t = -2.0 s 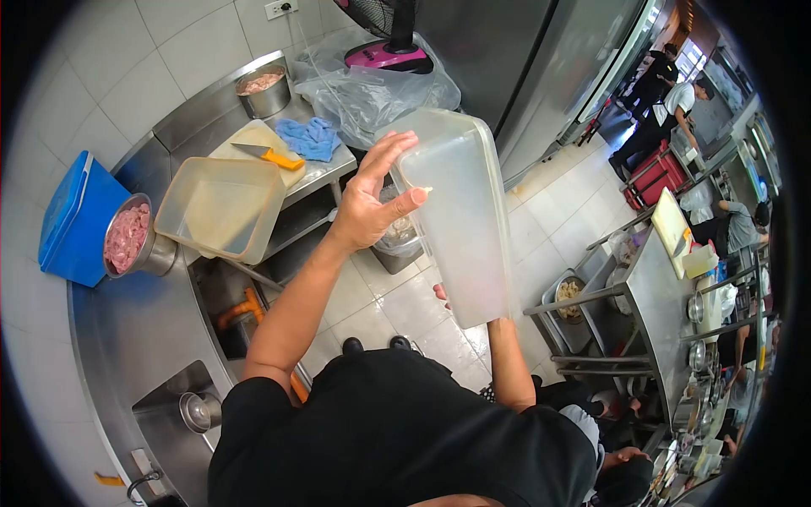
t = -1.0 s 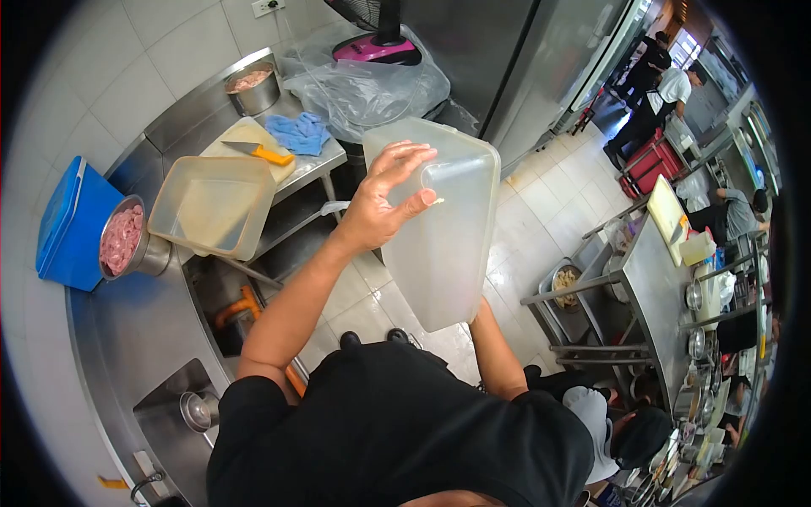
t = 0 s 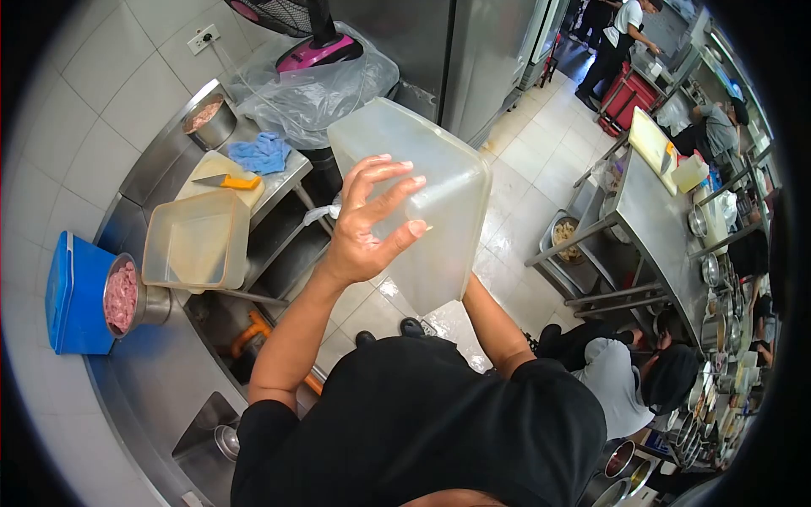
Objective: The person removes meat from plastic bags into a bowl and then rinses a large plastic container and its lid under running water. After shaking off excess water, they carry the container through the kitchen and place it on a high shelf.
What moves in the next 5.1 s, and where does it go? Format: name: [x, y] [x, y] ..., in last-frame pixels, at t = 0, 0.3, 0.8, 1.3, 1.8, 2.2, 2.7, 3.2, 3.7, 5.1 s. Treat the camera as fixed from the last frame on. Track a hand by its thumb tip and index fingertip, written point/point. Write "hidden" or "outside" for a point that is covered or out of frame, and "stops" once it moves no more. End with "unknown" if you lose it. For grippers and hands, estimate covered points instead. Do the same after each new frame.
large translucent plastic container: [413, 200] [416, 205] [412, 209] [403, 211] [428, 193] [425, 201] [423, 202] [428, 197] [396, 180] [400, 196]
left hand: [420, 231]/[419, 187] [430, 241]/[433, 200] [424, 234]/[430, 199] [412, 229]/[413, 190] [423, 260]/[438, 227] [437, 242]/[437, 201] [439, 224]/[427, 172] [416, 228]/[424, 182] [339, 204]/[320, 169] [317, 225]/[311, 211]
right hand: [427, 230]/[418, 227] [426, 233]/[417, 229] [425, 242]/[417, 238] [419, 243]/[412, 239] [426, 237]/[419, 233] [417, 242]/[410, 239] [414, 246]/[408, 243] [425, 241]/[419, 239] [460, 221]/[459, 226] [480, 231]/[484, 231]

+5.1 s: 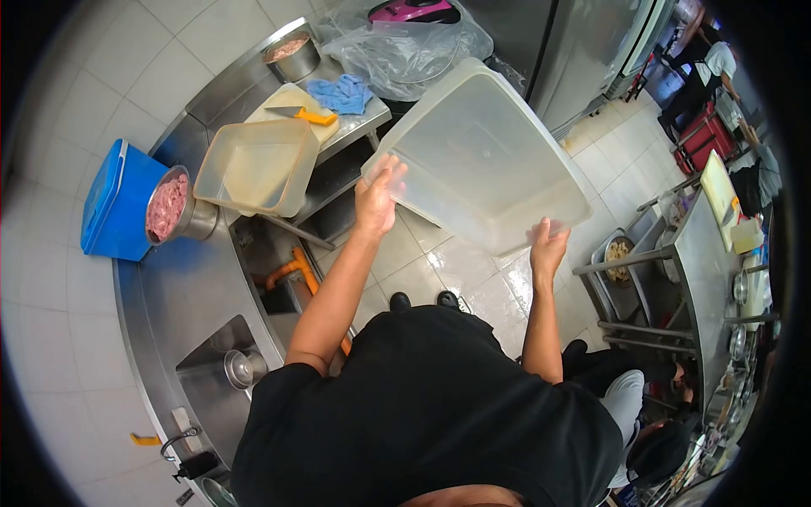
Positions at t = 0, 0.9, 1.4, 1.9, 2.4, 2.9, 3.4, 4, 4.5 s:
large translucent plastic container: [479, 162] [478, 222] [498, 234] [537, 270] [574, 276] [622, 278] [624, 281] [626, 268] [621, 267]
left hand: [391, 170]/[387, 156] [444, 205]/[445, 169] [455, 201]/[457, 185] [509, 215]/[512, 202] [574, 219]/[574, 208] [597, 212]/[601, 207] [601, 218]/[609, 211] [650, 200]/[645, 202] [651, 188]/[649, 193]
right hand: [547, 219]/[551, 222] [449, 215]/[451, 191] [442, 212]/[442, 190] [526, 341]/[522, 331] [572, 364]/[585, 363] [640, 312]/[671, 300] [666, 305]/[675, 296] [684, 302]/[673, 294] [689, 300]/[671, 288]

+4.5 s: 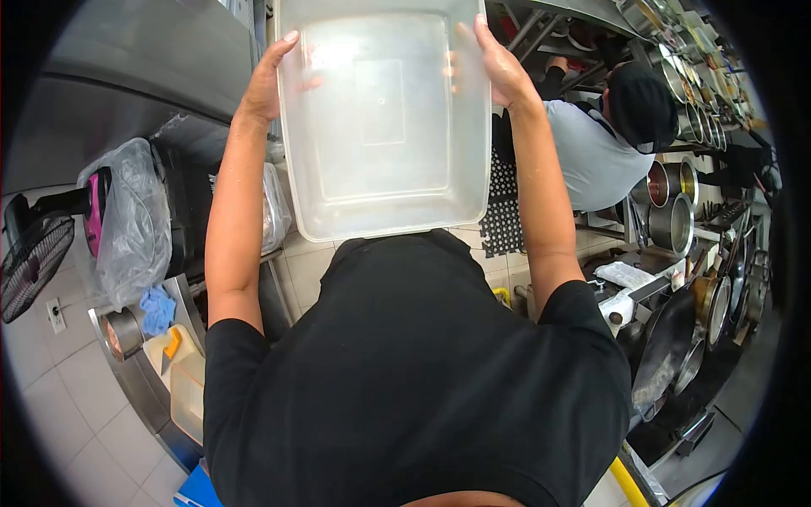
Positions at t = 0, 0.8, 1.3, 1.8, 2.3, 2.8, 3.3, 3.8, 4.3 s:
large translucent plastic container: [383, 108] [378, 123] [363, 86] [374, 120] [383, 115] [384, 115] [369, 104] [364, 113] [336, 107]
left hand: [289, 38]/[307, 31] [286, 43]/[303, 43] [374, 77]/[300, 28] [375, 83]/[323, 46] [354, 57]/[339, 26] [296, 69]/[308, 67] [276, 66]/[317, 59] [269, 88]/[306, 76] [250, 112]/[274, 83]
right hand: [480, 19]/[454, 32] [474, 25]/[443, 42] [441, 39]/[428, 36] [423, 36]/[396, 38] [423, 29]/[412, 42] [463, 16]/[452, 31] [462, 33]/outside [449, 50]/[444, 4] [443, 74]/[431, 2]

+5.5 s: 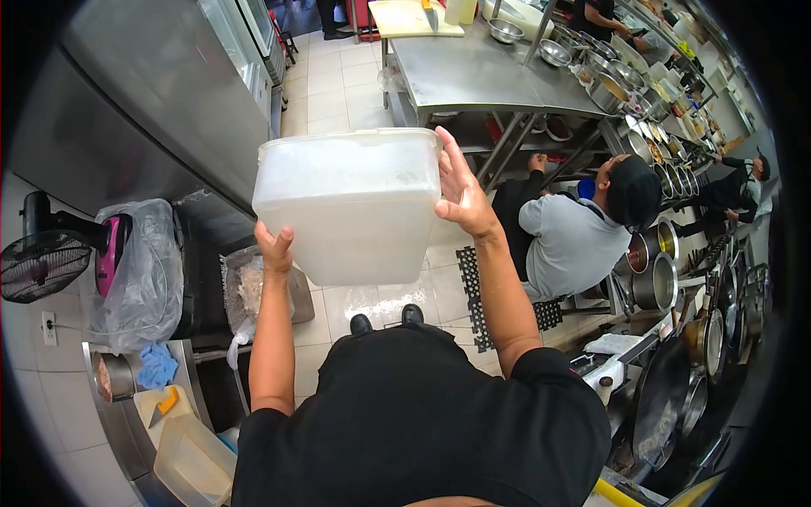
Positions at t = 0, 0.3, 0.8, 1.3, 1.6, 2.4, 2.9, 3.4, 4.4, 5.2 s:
large translucent plastic container: [351, 207] [349, 213] [363, 217] [390, 218] [385, 202] [470, 96] [462, 74] [471, 63] [447, 88] [454, 85]
left hand: [286, 229]/[284, 201] [285, 233]/[286, 205] [281, 213]/[309, 189] [301, 204]/[330, 190] [310, 178]/[341, 170] [385, 105]/[385, 123] [408, 84]/[403, 98] [398, 55]/[403, 72] [384, 87]/[380, 88] [383, 90]/[379, 95]
right hand: [441, 210]/[440, 132] [433, 210]/[435, 132] [396, 178]/[409, 122] [412, 174]/[428, 131] [432, 158]/[435, 149] [529, 119]/[516, 119] [496, 108]/[485, 114] [527, 95]/[521, 96] [547, 44]/[534, 43] [521, 84]/[507, 87]

